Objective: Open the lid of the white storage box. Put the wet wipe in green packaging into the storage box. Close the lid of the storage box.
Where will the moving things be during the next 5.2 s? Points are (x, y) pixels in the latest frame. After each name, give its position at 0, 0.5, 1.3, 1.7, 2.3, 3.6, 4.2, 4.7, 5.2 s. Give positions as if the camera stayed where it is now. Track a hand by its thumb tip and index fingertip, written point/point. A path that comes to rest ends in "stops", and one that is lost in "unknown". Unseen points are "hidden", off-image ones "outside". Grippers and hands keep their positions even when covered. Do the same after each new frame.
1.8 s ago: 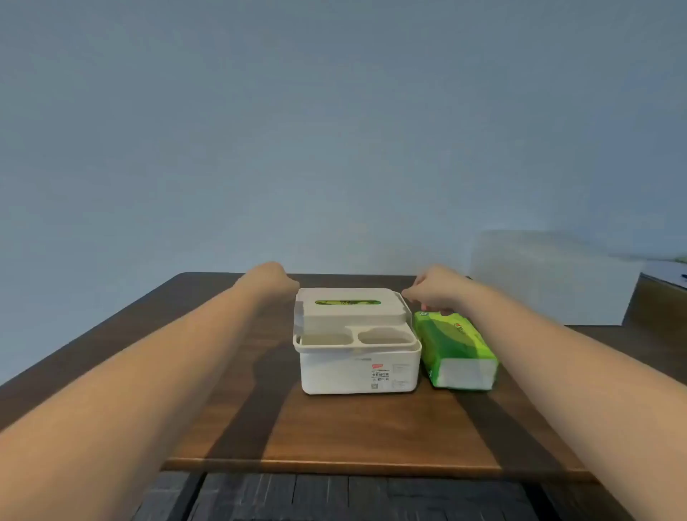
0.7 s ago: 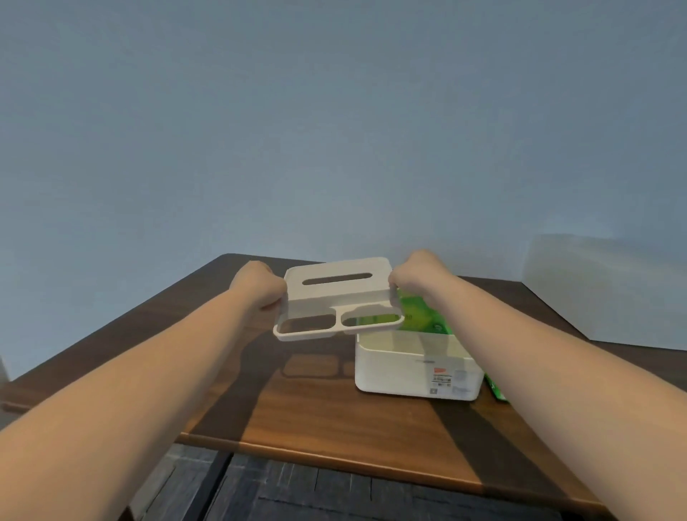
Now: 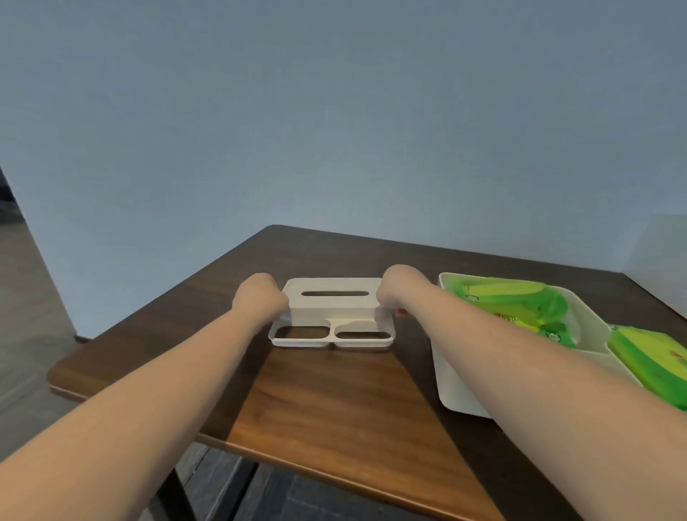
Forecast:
white slotted box lid: (333, 310) (332, 313) (348, 314) (348, 314) (348, 314) (348, 314) (348, 314) (331, 312) (341, 291)
full green wipes pack: (653, 363) (653, 363) (677, 403) (670, 395) (627, 265) (540, 318) (536, 305) stops
crumpled green wipes pack: (513, 305) (513, 305) (516, 310) (518, 276) (455, 246) (450, 270) stops
left hand: (273, 299)/(275, 300) (290, 280)/(292, 285) (486, 303)/(470, 282) (472, 252)/(468, 256) (414, 240)/(416, 244) (395, 266)/(389, 246) (299, 278)/(287, 265) (292, 290)/(284, 297) (289, 279)/(289, 286)
right hand: (392, 309)/(398, 312) (395, 295)/(397, 309) (598, 345)/(633, 327) (604, 363)/(618, 319) (589, 262)/(602, 209) (498, 318)/(476, 278) (387, 278)/(386, 267) (377, 301)/(377, 307) (389, 295)/(399, 295)

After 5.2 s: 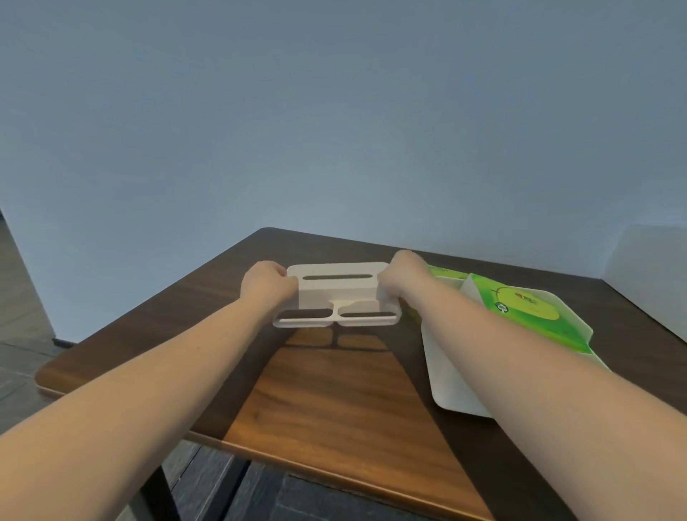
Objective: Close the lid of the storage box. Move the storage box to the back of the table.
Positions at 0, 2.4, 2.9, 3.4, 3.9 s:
white slotted box lid: (337, 293) (502, 324) (518, 324) (522, 326) (525, 327)
white storage box: (499, 365) (499, 365) (499, 365) (510, 386) (513, 384)
left hand: (285, 281)/(284, 288) (422, 291)/(432, 272) (466, 288)/(463, 292) (458, 315)/(464, 297) (465, 315)/(479, 296)
right hand: (384, 297)/(394, 298) (580, 331)/(555, 304) (572, 303)/(561, 326) (584, 311)/(560, 336) (583, 312)/(560, 334)

